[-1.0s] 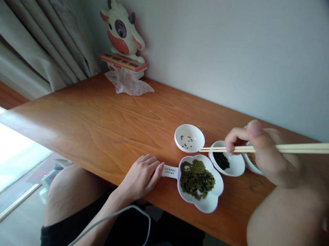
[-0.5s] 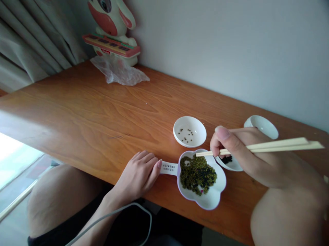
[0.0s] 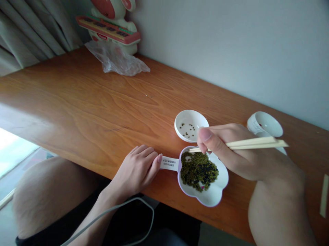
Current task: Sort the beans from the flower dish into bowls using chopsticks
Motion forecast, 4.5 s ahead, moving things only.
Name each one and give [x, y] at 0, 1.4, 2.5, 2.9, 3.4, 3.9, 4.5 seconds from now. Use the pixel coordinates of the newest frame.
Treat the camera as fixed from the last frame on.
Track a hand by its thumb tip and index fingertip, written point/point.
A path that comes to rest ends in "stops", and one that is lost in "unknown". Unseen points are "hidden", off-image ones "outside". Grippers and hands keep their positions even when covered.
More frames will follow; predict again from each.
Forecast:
pair of pale wooden chopsticks: [240, 145] [230, 148] [214, 151] [211, 150] [212, 153] [211, 154] [257, 150]
right hand: [198, 135]/[209, 156] [202, 137]/[205, 163] [187, 146]/[202, 168] [184, 145]/[197, 164] [183, 150]/[197, 167] [183, 150]/[197, 166] [214, 133]/[219, 162]

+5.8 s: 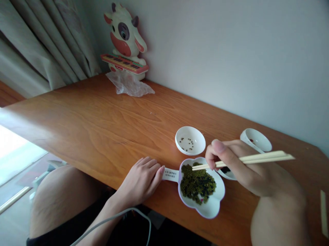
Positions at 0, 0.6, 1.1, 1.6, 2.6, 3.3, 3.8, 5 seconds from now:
pair of pale wooden chopsticks: [244, 161] [213, 163] [210, 163] [206, 162] [278, 149] [268, 163] [250, 169] [219, 166]
right hand: [212, 148]/[216, 171] [189, 155]/[201, 172] [186, 156]/[198, 173] [183, 155]/[195, 172] [257, 121]/[234, 151] [275, 142]/[239, 170] [217, 153]/[216, 172] [195, 158]/[202, 174]

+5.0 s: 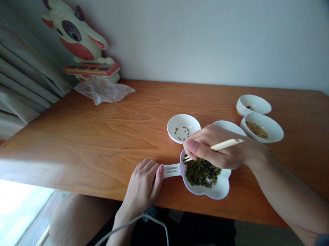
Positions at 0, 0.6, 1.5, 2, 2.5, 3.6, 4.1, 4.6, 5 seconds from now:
pair of pale wooden chopsticks: [214, 148] [212, 150] [276, 116] [281, 130] [229, 136] [214, 136] [213, 138] stops
right hand: [185, 148]/[200, 160] [182, 147]/[200, 163] [249, 94]/[228, 132] [231, 117]/[227, 150] [196, 136]/[206, 151] [190, 135]/[207, 149] stops

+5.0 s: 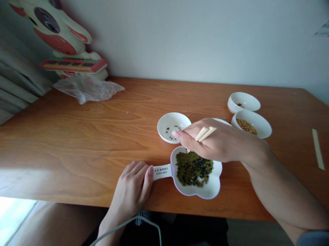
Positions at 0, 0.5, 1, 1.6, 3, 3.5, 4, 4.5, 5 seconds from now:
pair of pale wooden chopsticks: [200, 137] [200, 135] [226, 131] [212, 142] [258, 128] [230, 135] [213, 139] [203, 145] [200, 149]
right hand: [176, 136]/[198, 147] [175, 135]/[199, 145] [190, 132]/[211, 149] [183, 142]/[200, 154] [228, 120]/[216, 149] unknown

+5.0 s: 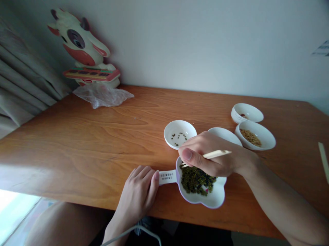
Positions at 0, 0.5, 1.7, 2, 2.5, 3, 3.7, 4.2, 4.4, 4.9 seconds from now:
pair of pale wooden chopsticks: [206, 156] [206, 157] [216, 154] [208, 156] [206, 156] [209, 158] [207, 157] [209, 157] [211, 153] [209, 154]
right hand: [180, 156]/[202, 165] [180, 155]/[201, 166] [188, 154]/[200, 165] [181, 155]/[201, 166] [181, 155]/[199, 166] [181, 158]/[200, 167] [181, 155]/[199, 166] [181, 157]/[200, 169] [184, 150]/[197, 165] [182, 153]/[197, 167]

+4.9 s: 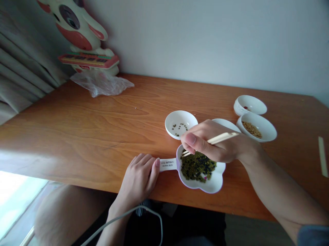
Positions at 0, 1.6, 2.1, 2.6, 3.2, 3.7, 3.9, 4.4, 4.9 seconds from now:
pair of pale wooden chopsticks: [211, 141] hidden [279, 113] [254, 149] [253, 161] [250, 162] stops

